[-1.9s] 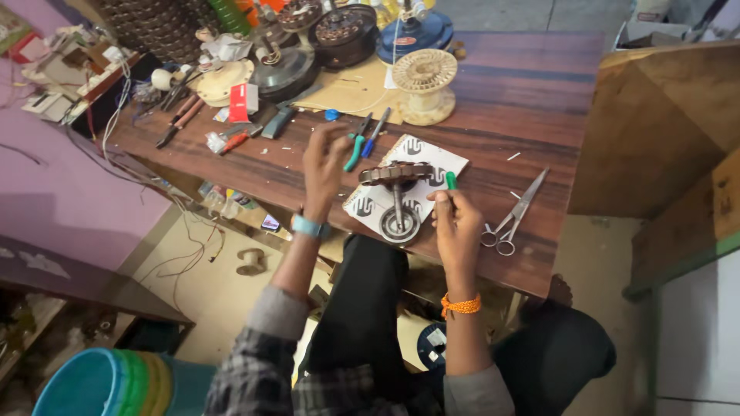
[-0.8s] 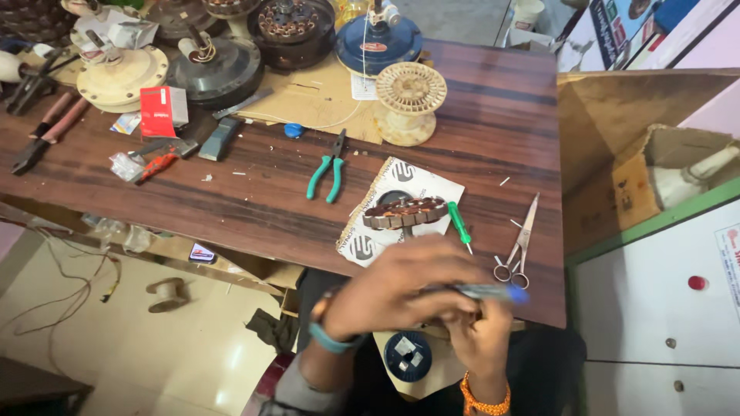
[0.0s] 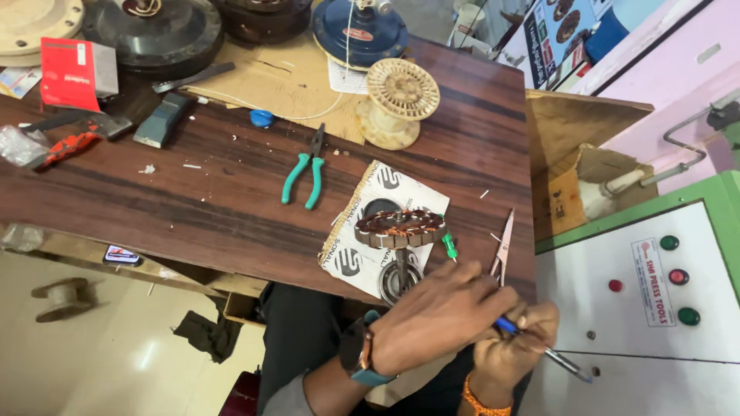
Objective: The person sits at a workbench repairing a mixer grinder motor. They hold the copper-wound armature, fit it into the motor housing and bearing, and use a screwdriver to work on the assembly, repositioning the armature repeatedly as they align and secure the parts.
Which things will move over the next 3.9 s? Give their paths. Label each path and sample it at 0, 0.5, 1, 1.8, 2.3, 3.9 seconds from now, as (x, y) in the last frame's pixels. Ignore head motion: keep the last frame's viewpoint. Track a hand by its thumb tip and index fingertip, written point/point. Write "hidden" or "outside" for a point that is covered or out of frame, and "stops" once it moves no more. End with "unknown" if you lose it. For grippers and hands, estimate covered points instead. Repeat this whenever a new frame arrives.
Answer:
blue and black marker pen: (548, 352) (512, 311) (477, 271) (486, 277) (483, 278) (523, 300)
blue pen cap: (505, 326) (428, 281) (346, 235) (384, 221) (385, 226) (457, 296)
copper-wound armature with shaft and bearing: (400, 233) (400, 233) (400, 234) (416, 235) (417, 232) (401, 232)
left hand: (491, 321)/(495, 302) (377, 341)/(411, 324) (359, 228)/(361, 213) (389, 214)/(394, 206) (392, 221)/(396, 211) (465, 313)/(472, 296)
right hand: (532, 337)/(521, 323) (573, 371)/(586, 347) (437, 258)/(455, 238) (435, 252)/(446, 243) (436, 251)/(444, 243) (485, 301)/(483, 290)

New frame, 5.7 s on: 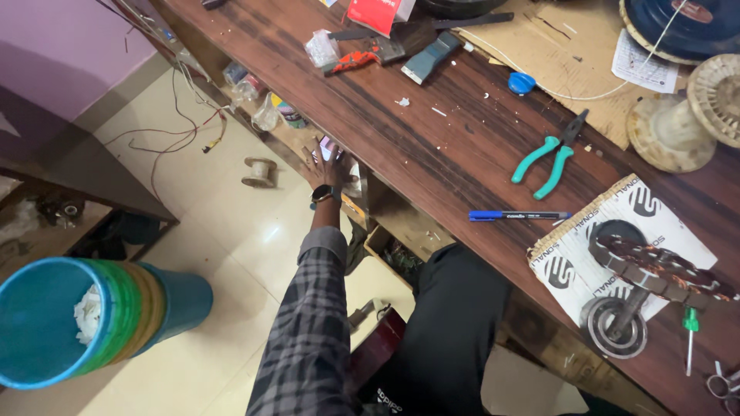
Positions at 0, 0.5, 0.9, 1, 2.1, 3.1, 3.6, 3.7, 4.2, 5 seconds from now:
copper-wound armature with shaft and bearing: (657, 275) (657, 275) (657, 275) (657, 275) (657, 275) (644, 296) (646, 297) (648, 297) (656, 290) (645, 290)
left hand: (367, 174)/(341, 122) (360, 163)/(342, 119) (348, 223)/(342, 195) (348, 242)/(337, 215) (344, 262)/(338, 243) (670, 332)/(702, 302) (677, 330)/(700, 304) (677, 329)/(699, 303) (708, 310)/(703, 211) (687, 300)/(703, 276)

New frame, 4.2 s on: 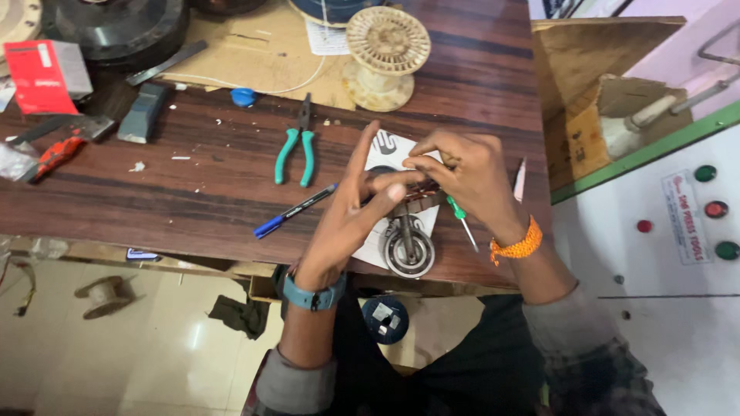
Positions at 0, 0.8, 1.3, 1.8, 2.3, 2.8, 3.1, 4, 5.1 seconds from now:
left hand: (403, 193)/(372, 125) (403, 193)/(405, 169) (422, 212)/(416, 184) (416, 212)/(411, 184) (412, 189)/(379, 121) (410, 198)/(408, 175) (434, 217)/(427, 178) (405, 185)/(379, 120) (439, 209)/(429, 180)
right hand: (411, 160)/(416, 152) (417, 251)/(417, 252) (475, 224)/(472, 216) (444, 177)/(445, 170) (422, 166)/(424, 159) (414, 230)/(418, 226) (459, 218)/(462, 214) (418, 168)/(422, 162) (479, 200)/(480, 192)

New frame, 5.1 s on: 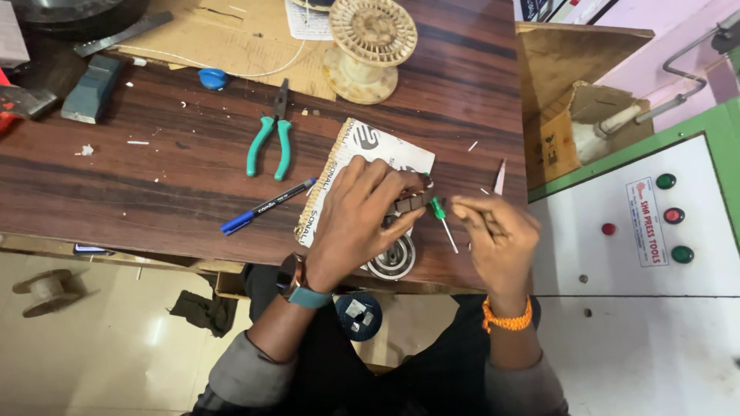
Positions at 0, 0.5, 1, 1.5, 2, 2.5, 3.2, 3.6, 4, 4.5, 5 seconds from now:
left hand: (419, 214)/(410, 183) (405, 205)/(380, 146) (383, 193)/(369, 137) (412, 218)/(410, 177) (413, 215)/(404, 187) (392, 191)/(374, 138) (406, 225)/(398, 178) (410, 220)/(411, 188) (411, 218)/(404, 181) (390, 190)/(374, 139) (402, 219)/(392, 178)
right hand: (459, 205)/(460, 197) (408, 169)/(411, 160) (397, 223)/(403, 219) (442, 226)/(445, 224) (436, 183)/(442, 178) (401, 181)/(411, 170) (417, 243)/(416, 242) (457, 207)/(458, 201) (426, 173)/(429, 168) (403, 195)/(414, 187) (416, 236)/(419, 239)

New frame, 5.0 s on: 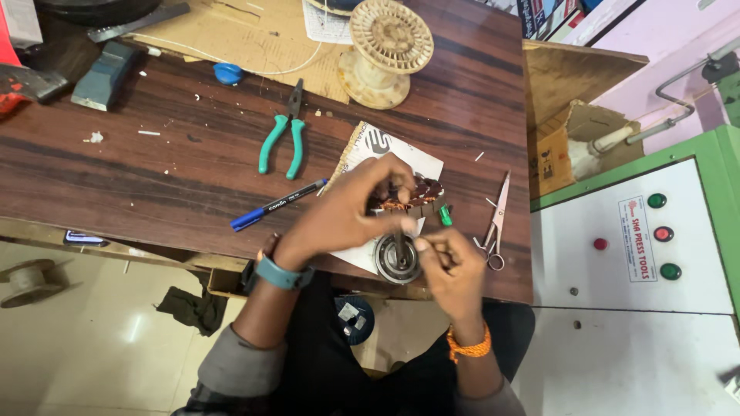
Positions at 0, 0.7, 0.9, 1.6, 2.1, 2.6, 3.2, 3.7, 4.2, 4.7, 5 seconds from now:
left hand: (416, 225)/(408, 185) (429, 222)/(424, 192) (428, 225)/(417, 167) (405, 204)/(397, 151) (424, 224)/(428, 166) (425, 222)/(416, 175) (402, 202)/(399, 166) (428, 230)/(427, 191) (429, 222)/(423, 195) (432, 223)/(424, 194) (417, 211)/(402, 171)
right hand: (422, 242)/(425, 246) (466, 183)/(466, 176) (442, 171)/(446, 164) (411, 238)/(417, 236) (467, 224)/(469, 217) (437, 180)/(442, 173) (416, 229)/(423, 221) (449, 234)/(451, 233) (449, 196)/(454, 192) (452, 195)/(455, 188) (431, 184)/(432, 177)

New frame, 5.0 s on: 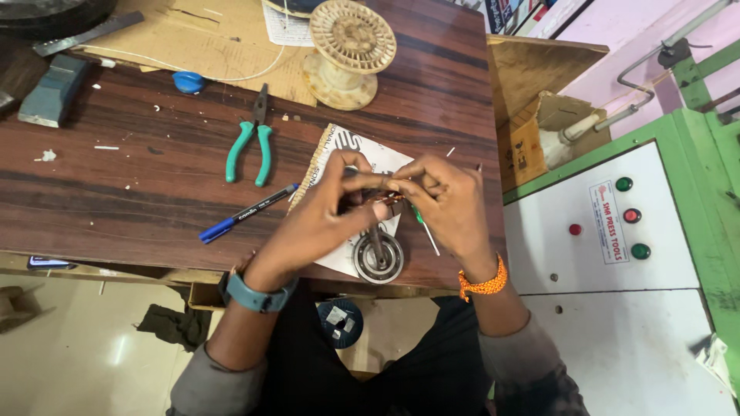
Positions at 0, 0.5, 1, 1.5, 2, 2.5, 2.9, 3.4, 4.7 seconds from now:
left hand: (386, 210)/(369, 170) (373, 196)/(360, 154) (380, 211)/(375, 181) (398, 221)/(393, 190) (395, 210)/(376, 164) (377, 205)/(373, 171) (391, 230)/(385, 191) (392, 224)/(394, 188) (374, 200)/(361, 172)
right hand: (400, 181)/(401, 175) (394, 217)/(400, 202) (389, 244)/(389, 241) (436, 209)/(437, 204) (396, 180)/(406, 174) (388, 226)/(396, 221) (400, 245)/(402, 247) (441, 216)/(439, 209) (386, 231)/(394, 226)

